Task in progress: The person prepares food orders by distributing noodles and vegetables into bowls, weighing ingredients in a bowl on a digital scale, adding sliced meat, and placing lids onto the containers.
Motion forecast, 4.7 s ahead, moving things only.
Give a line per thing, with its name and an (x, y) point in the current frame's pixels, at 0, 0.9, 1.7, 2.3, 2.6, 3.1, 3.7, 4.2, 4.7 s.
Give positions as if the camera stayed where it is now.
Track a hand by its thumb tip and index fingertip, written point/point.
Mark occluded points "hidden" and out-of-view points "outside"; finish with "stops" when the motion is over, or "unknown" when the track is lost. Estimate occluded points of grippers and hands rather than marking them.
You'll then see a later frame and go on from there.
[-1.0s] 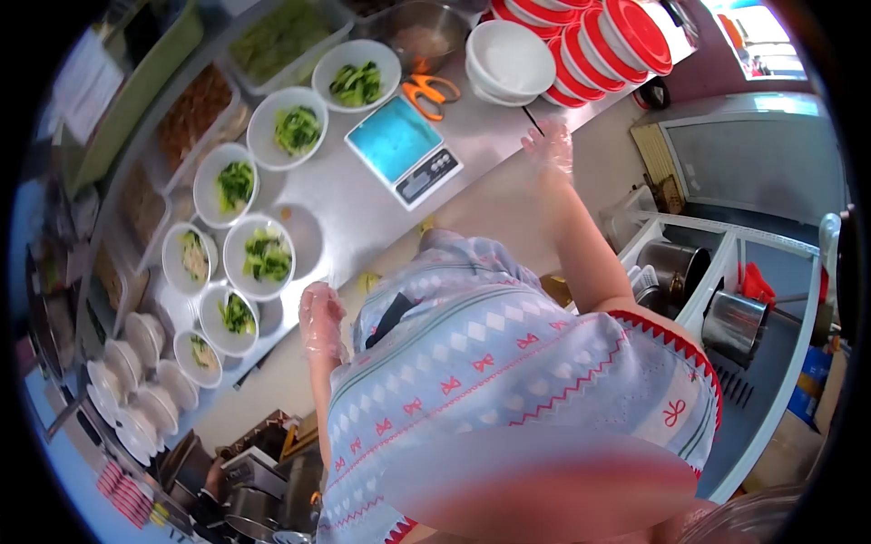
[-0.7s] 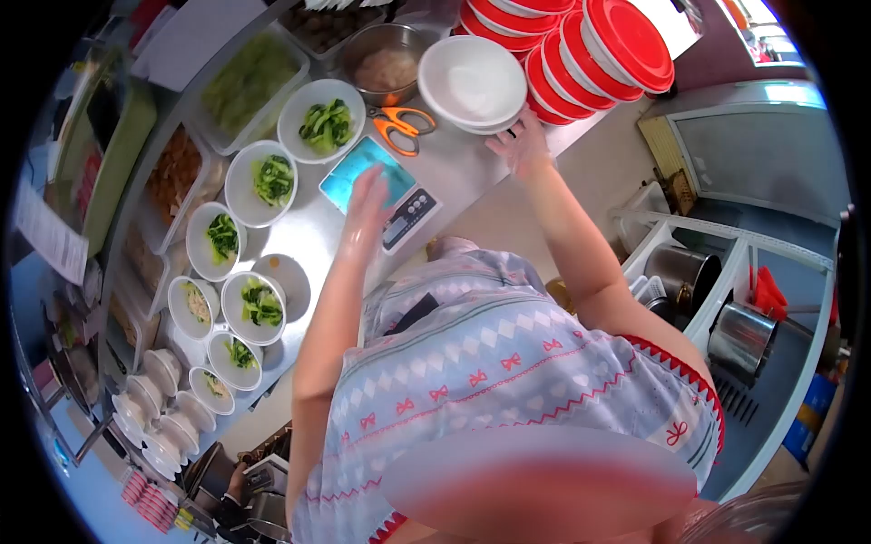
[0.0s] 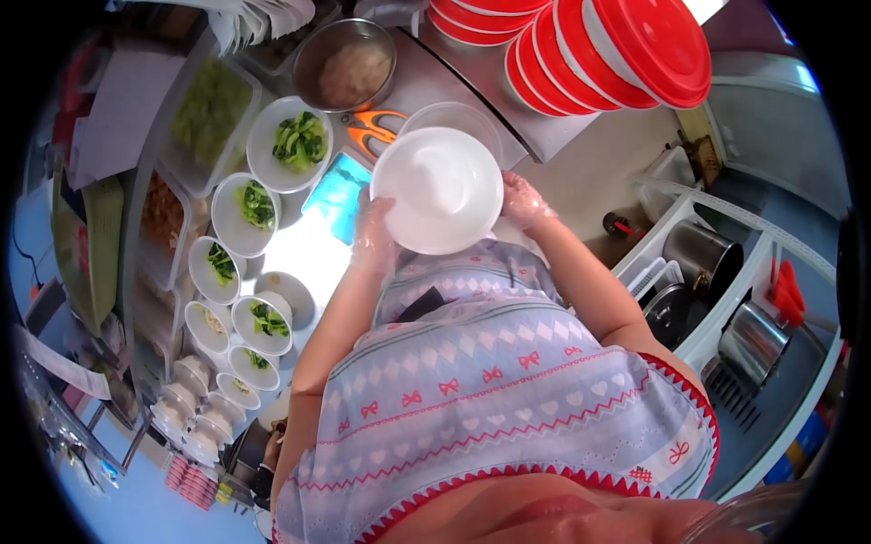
empty white plastic bowl stack: (435, 189) (514, 126) stops
left hand: (390, 200)/(382, 178) (400, 189)/(417, 167) (459, 173)/(462, 164) (530, 246)/(522, 241) (466, 326)/(471, 330) (420, 350)/(426, 355) (443, 530)/(426, 526) (448, 505)/(436, 501) (543, 440)/(540, 432)
right hand: (489, 181)/(481, 179) (576, 185)/(567, 188) (672, 129)/(669, 134) (611, 159)/(606, 159) (525, 218)/(519, 210) (459, 178)/(455, 176) (378, 304)/(385, 303) (407, 405)/(413, 395) (451, 432)/(453, 424)

